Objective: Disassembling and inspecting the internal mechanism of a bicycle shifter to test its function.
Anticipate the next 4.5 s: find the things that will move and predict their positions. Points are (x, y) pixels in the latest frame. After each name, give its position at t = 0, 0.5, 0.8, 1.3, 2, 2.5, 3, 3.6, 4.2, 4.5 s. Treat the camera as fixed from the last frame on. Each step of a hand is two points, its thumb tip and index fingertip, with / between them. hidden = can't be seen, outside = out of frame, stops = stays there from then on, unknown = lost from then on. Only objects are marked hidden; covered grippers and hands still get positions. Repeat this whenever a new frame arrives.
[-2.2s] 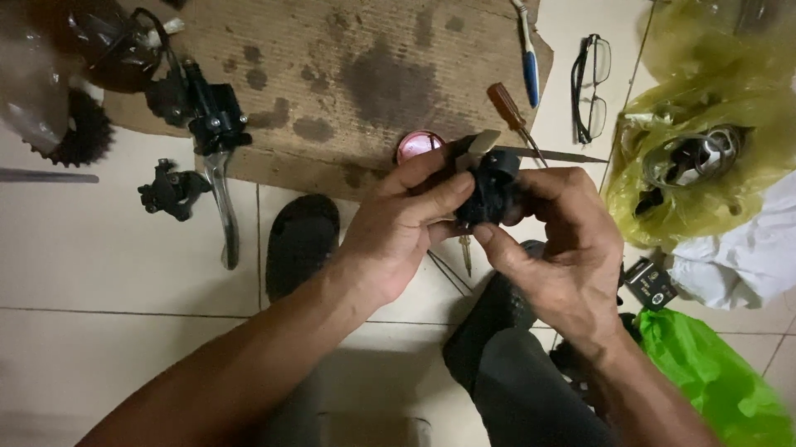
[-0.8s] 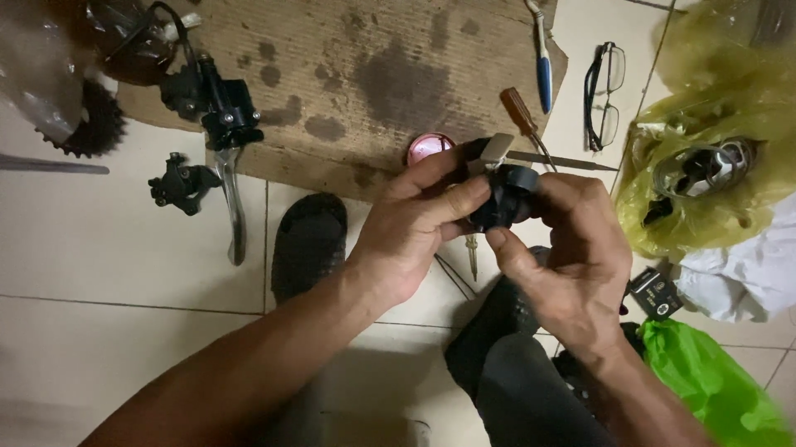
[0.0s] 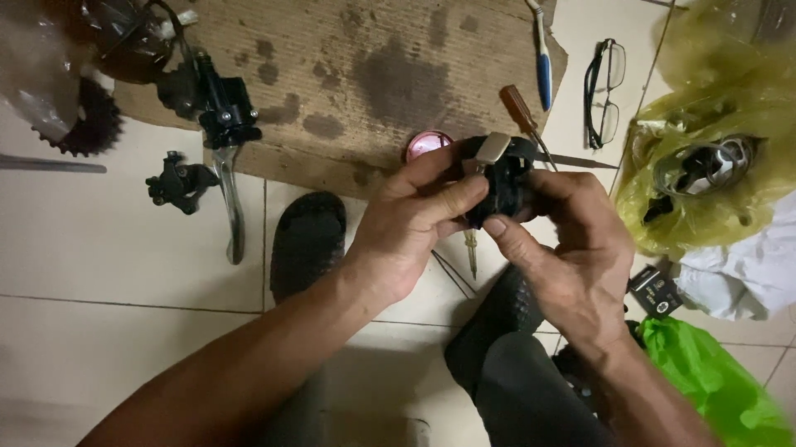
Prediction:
black bicycle shifter: (499, 181) (492, 180) (493, 180) (498, 179) (485, 177) (470, 184) (488, 188) (491, 195) (494, 206) (484, 200)
left hand: (478, 181)/(485, 143) (473, 179)/(481, 151) (475, 178)/(478, 145) (476, 179)/(480, 139) (488, 188)/(487, 155) (472, 194)/(475, 182) (484, 199)/(493, 204) (485, 219)/(501, 172) (494, 234)/(511, 183) (476, 220)/(490, 211)
right hand: (494, 226)/(526, 173) (498, 234)/(525, 172) (495, 233)/(523, 178) (499, 232)/(530, 179) (474, 228)/(517, 191) (481, 224)/(501, 166) (486, 228)/(535, 168) (495, 232)/(564, 169) (499, 242)/(566, 176) (482, 257)/(540, 160)

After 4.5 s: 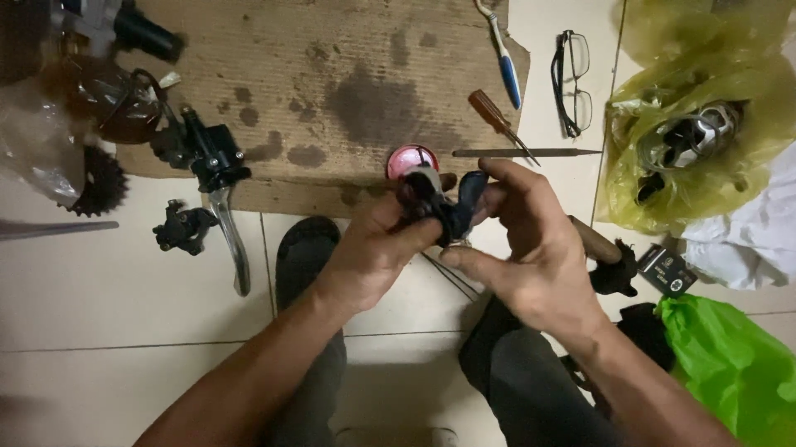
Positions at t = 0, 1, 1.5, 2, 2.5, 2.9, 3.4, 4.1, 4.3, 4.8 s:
black bicycle shifter: (443, 206) (453, 217) (446, 217) (444, 222) (451, 227) (449, 229) (439, 257) stops
left hand: (441, 225)/(453, 215) (444, 233)/(451, 226) (444, 232)/(453, 227) (447, 240)/(457, 217) (463, 251)/(464, 235) (452, 246)/(449, 207) (440, 276)/(433, 240) (433, 265)/(424, 232) (434, 264)/(427, 228) (432, 266)/(437, 223)
right hand: (445, 261)/(486, 162) (498, 219)/(490, 206) (490, 222)/(485, 203) (483, 234)/(476, 194) (472, 241)/(464, 188) (485, 254)/(485, 176) (464, 284)/(459, 220) (447, 278)/(447, 229) (444, 273)/(441, 233) (449, 264)/(451, 237)

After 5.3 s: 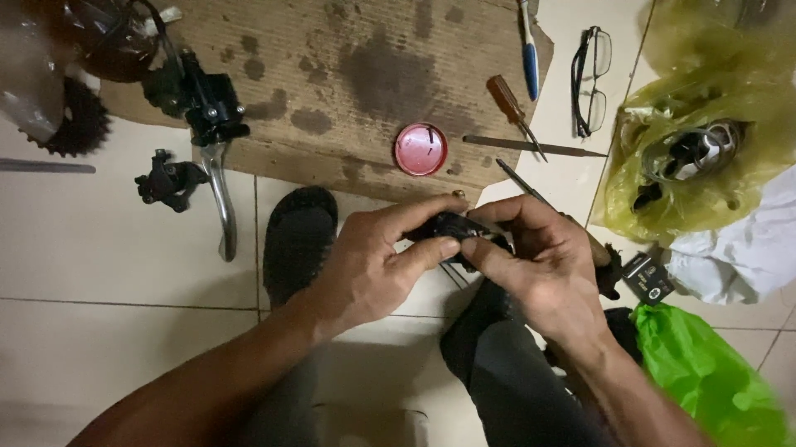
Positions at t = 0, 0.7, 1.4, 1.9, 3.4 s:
black bicycle shifter: (454, 232) (426, 237) (436, 231) (442, 231) (394, 224)
left hand: (452, 244)/(465, 202) (415, 238)/(427, 210) (430, 238)/(437, 193) (440, 244)/(442, 199) (395, 212)/(396, 193)
right hand: (466, 244)/(472, 224) (427, 278)/(444, 218) (459, 243)/(457, 209) (469, 237)/(462, 203) (452, 182)/(455, 178)

